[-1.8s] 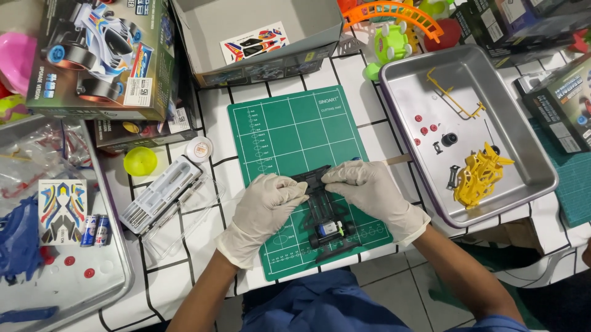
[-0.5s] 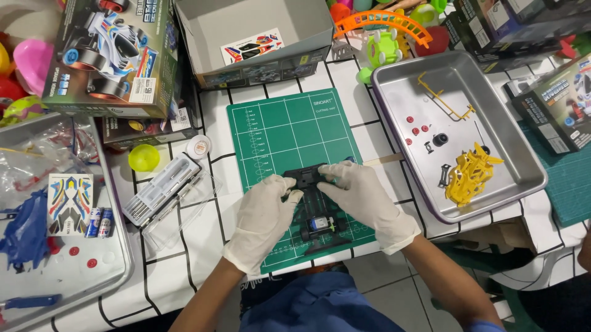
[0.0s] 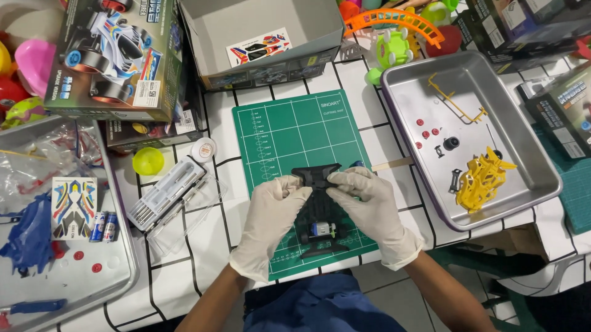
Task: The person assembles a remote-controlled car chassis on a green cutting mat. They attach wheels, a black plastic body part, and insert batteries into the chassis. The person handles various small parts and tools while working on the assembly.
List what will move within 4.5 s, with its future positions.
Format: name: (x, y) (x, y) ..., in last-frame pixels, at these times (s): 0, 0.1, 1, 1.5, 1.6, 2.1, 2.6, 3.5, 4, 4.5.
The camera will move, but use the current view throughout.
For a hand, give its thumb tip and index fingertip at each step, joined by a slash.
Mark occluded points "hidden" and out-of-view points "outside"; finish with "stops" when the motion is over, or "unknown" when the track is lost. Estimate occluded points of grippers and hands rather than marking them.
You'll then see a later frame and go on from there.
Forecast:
left hand: (309, 189)/(305, 197) (311, 192)/(307, 197) (315, 212)/(282, 222) (317, 216)/(313, 203) (318, 221)/(314, 205) (316, 209)/(319, 190) (318, 210)/(318, 191) (316, 207)/(314, 191) stops
right hand: (329, 191)/(329, 176) (328, 192)/(328, 177) (333, 200)/(334, 190) (334, 202)/(335, 191) (334, 204)/(337, 190) (338, 208)/(338, 196) (338, 211)/(337, 198) (332, 216)/(345, 203) (333, 214)/(341, 201) (335, 211)/(350, 203)

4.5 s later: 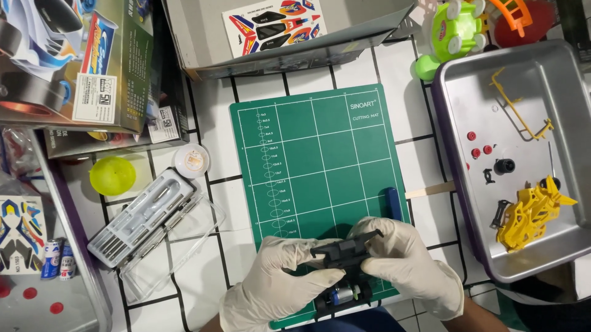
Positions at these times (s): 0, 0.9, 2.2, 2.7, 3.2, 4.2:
black toy car chassis: (344, 269) (342, 263) (346, 264) (343, 266) (344, 264) (342, 320)
left hand: (344, 271)/(341, 249) (331, 256)/(316, 274) (338, 265)/(326, 249) (330, 252)/(289, 268) (328, 244)/(288, 262) (317, 269)/(307, 302)
right hand: (361, 263)/(383, 259) (361, 250)/(362, 235) (362, 250)/(364, 236) (356, 249)/(358, 243) (358, 242)/(362, 238) (358, 287)/(358, 280)

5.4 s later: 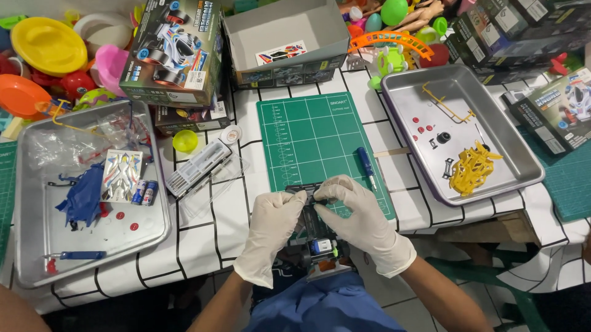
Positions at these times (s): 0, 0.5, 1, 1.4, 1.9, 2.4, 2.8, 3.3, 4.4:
black toy car chassis: (316, 226) (309, 224) (307, 223) (308, 222) (295, 199) (295, 190) (299, 187) stops
blue and white AA battery: (139, 192) (139, 192) (139, 192) (139, 192) (139, 192) (139, 192) (139, 192) hidden (318, 241)
left hand: (306, 196)/(292, 221) (304, 194)/(291, 218) (300, 195)/(286, 219) (301, 197)/(284, 218) (283, 181)/(282, 196) (286, 167)/(286, 176) (293, 160)/(277, 183) (122, 197)/(125, 199) (309, 243)/(314, 238)
right hand: (315, 206)/(314, 196) (305, 206)/(303, 196) (305, 207)/(302, 198) (310, 206)/(307, 192) (351, 183)/(351, 165) (361, 199)/(354, 185) (312, 216)/(312, 190) (329, 207)/(328, 187) (317, 243)/(318, 232)

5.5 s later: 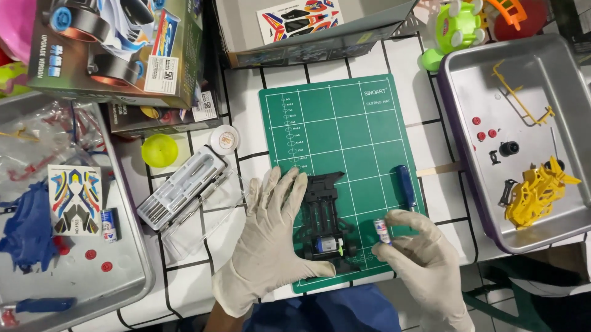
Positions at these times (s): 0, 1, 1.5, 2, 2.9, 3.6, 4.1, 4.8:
blue and white AA battery: (382, 231) (334, 215) (332, 211) (332, 208) (328, 215) (322, 211) (333, 210) (332, 216)
left hand: (340, 274)/(305, 174) (342, 273)/(316, 187) (342, 273)/(320, 190) (339, 266)/(320, 189) (337, 267)/(314, 215) (337, 268)/(308, 211) (340, 276)/(312, 193) (339, 268)/(314, 196)
right hand: (379, 248)/(389, 222) (344, 244)/(338, 224) (335, 241)/(332, 226) (344, 239)/(333, 224) (323, 232)/(335, 225) (313, 224)/(324, 214) (327, 207)/(331, 193) (326, 215)/(324, 203)

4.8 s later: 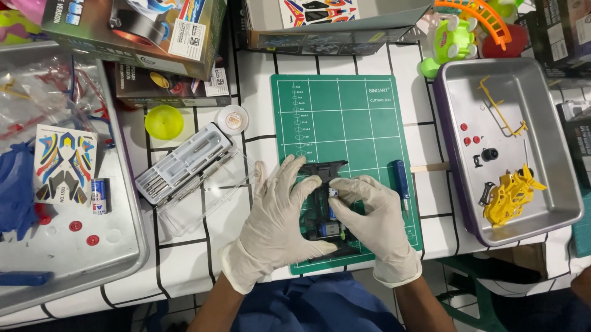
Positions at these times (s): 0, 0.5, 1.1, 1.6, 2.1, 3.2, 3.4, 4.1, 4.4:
left hand: (339, 251)/(320, 180) (338, 248)/(323, 187) (338, 255)/(329, 189) (321, 199)/(331, 187) (339, 254)/(324, 191) (341, 255)/(328, 190) stops
right hand: (330, 200)/(330, 187) (336, 206)/(335, 183) (335, 210)/(337, 185) (333, 210)/(339, 187) (334, 209)/(338, 187) (333, 213)/(336, 187) stops

